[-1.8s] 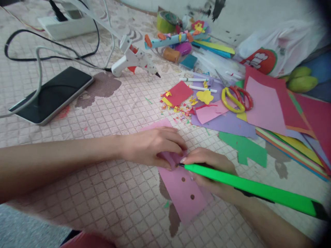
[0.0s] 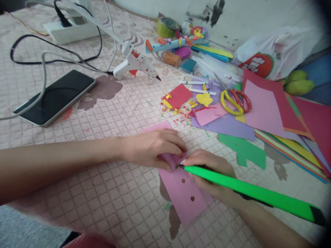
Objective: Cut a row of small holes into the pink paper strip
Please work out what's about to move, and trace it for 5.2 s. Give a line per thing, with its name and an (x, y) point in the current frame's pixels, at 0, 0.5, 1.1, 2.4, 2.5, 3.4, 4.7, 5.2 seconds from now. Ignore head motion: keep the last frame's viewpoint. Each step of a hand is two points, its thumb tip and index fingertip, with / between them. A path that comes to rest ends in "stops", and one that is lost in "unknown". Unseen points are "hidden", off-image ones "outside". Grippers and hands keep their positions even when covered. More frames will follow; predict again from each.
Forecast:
pink paper strip: (176, 174) (177, 174) (176, 173) (172, 168) stops
green utility knife: (248, 190) (249, 187) (250, 185) (243, 182) (241, 181) (239, 182) (241, 191) (239, 200)
left hand: (176, 171)/(185, 164) (176, 170)/(186, 165) (176, 170)/(185, 164) (168, 173)/(185, 161) (168, 173)/(185, 162) (169, 174)/(188, 151) (169, 179)/(188, 150) (170, 176)/(189, 151)
right hand: (190, 171)/(184, 167) (192, 170)/(185, 167) (193, 169)/(186, 167) (186, 165)/(180, 163) (186, 165)/(180, 164) (184, 167)/(179, 165) (186, 167)/(179, 165) (184, 170)/(178, 165)

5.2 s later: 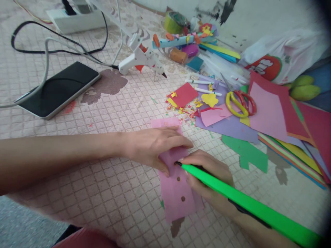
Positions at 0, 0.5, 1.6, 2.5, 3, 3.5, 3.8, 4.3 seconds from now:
pink paper strip: (175, 169) (177, 170) (177, 171) (184, 171) (183, 170) (192, 156) (189, 158) (190, 159)
green utility knife: (245, 203) (250, 202) (248, 206) (275, 175) (308, 201) outside outside outside
left hand: (172, 175)/(193, 151) (173, 177)/(192, 151) (173, 176)/(193, 150) (179, 165)/(189, 161) (167, 171)/(190, 148) (190, 199)/(194, 191) (193, 205)/(190, 205) (198, 199)/(194, 205)
right hand: (188, 170)/(182, 165) (190, 170)/(186, 166) (190, 170)/(185, 167) (221, 153)/(224, 148) (237, 163)/(243, 159) (260, 160)/(266, 156) (255, 160)/(261, 156) (260, 157)/(268, 155)

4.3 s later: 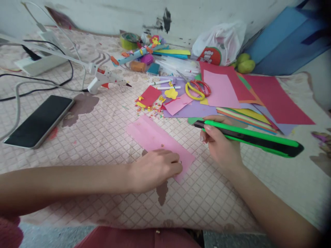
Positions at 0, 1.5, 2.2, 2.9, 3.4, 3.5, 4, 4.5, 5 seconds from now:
pink paper strip: (160, 143) (162, 149) (163, 158) (162, 161) (159, 161) (159, 161) (159, 161) (161, 163) (161, 164)
green utility knife: (246, 136) (227, 138) (217, 145) (205, 153) (218, 138) (215, 135) (214, 137) (199, 154) (201, 153)
left hand: (175, 172)/(173, 178) (164, 201)/(173, 171) (152, 156)/(159, 146) (155, 164)/(164, 145) (147, 140)/(154, 137) (142, 129)/(148, 131) (131, 110)/(138, 111) (155, 164)/(164, 147) (155, 163)/(163, 145)
right hand: (204, 125)/(207, 122) (188, 137)/(186, 131) unknown

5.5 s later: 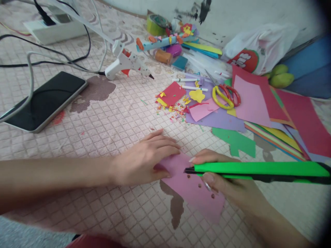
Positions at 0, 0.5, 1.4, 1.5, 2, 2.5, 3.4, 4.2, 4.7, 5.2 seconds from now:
pink paper strip: (185, 180) (183, 180) (182, 177) (181, 176) (178, 173) (176, 174) stops
green utility knife: (256, 171) (245, 191) (255, 183) (251, 187) (244, 193) (237, 199) (233, 202) (235, 202) (231, 204) (230, 204)
left hand: (172, 173)/(183, 156) (172, 173)/(180, 156) (170, 173)/(176, 155) (169, 173)/(174, 155) (167, 222)/(170, 208) (166, 235)/(178, 204) (165, 240)/(180, 204) (166, 241)/(183, 202) (167, 241)/(183, 204) (169, 239)/(183, 204)
right hand: (201, 173)/(192, 164) (194, 173)/(187, 164) (200, 165)/(196, 159) (198, 168)/(193, 162) (192, 167)/(185, 164) (190, 173)/(183, 167) (188, 173)/(181, 166) (192, 172)/(183, 167) (188, 173)/(181, 168) (187, 172)/(179, 168)

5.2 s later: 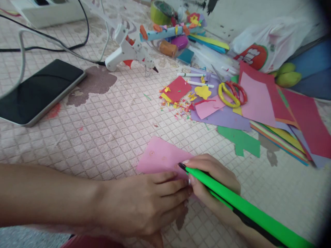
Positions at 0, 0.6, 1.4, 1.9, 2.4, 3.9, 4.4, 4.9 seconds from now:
pink paper strip: (180, 174) (183, 175) (203, 175) stops
green utility knife: (243, 209) (255, 209) (287, 213) (281, 213) (278, 212) (280, 216) (278, 216) (278, 219)
left hand: (173, 240)/(188, 204) outside/(195, 208) outside/(211, 211) (202, 240)/(211, 208) (201, 238)/(210, 207) (204, 245)/(208, 210) stops
right hand: (194, 172)/(186, 167) (205, 173)/(198, 168) (221, 176)/(216, 173) (218, 176)/(213, 173) (217, 177)/(212, 173) (217, 179)/(213, 174) (216, 180)/(212, 173) (215, 178)/(209, 173)

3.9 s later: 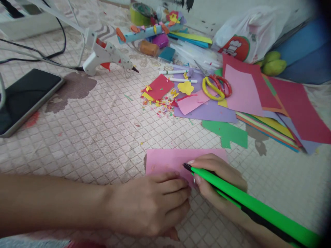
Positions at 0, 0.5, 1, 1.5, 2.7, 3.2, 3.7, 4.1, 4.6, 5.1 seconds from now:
pink paper strip: (187, 172) (186, 172) (186, 172) (186, 172) (187, 171) (187, 168) (186, 160) stops
green utility knife: (252, 205) (251, 205) (251, 208) (256, 206) (265, 196) (266, 193) (264, 204) (260, 204) (257, 202) (266, 201)
left hand: (184, 241)/(191, 206) (186, 241)/(192, 206) (185, 243)/(190, 207) (186, 243)/(190, 206) (186, 245)/(193, 207) (177, 218)/(185, 204) (181, 222)/(191, 199) (182, 223)/(192, 199) (182, 225)/(192, 198) (183, 226)/(192, 199)
right hand: (198, 174)/(191, 168) (198, 174)/(191, 168) (197, 173)/(188, 168) (200, 173)/(193, 168) (202, 169)/(196, 165) (204, 167)/(198, 163) (203, 168)/(196, 165) (197, 170)/(191, 165) (196, 170)/(190, 165) (203, 168)/(195, 164)

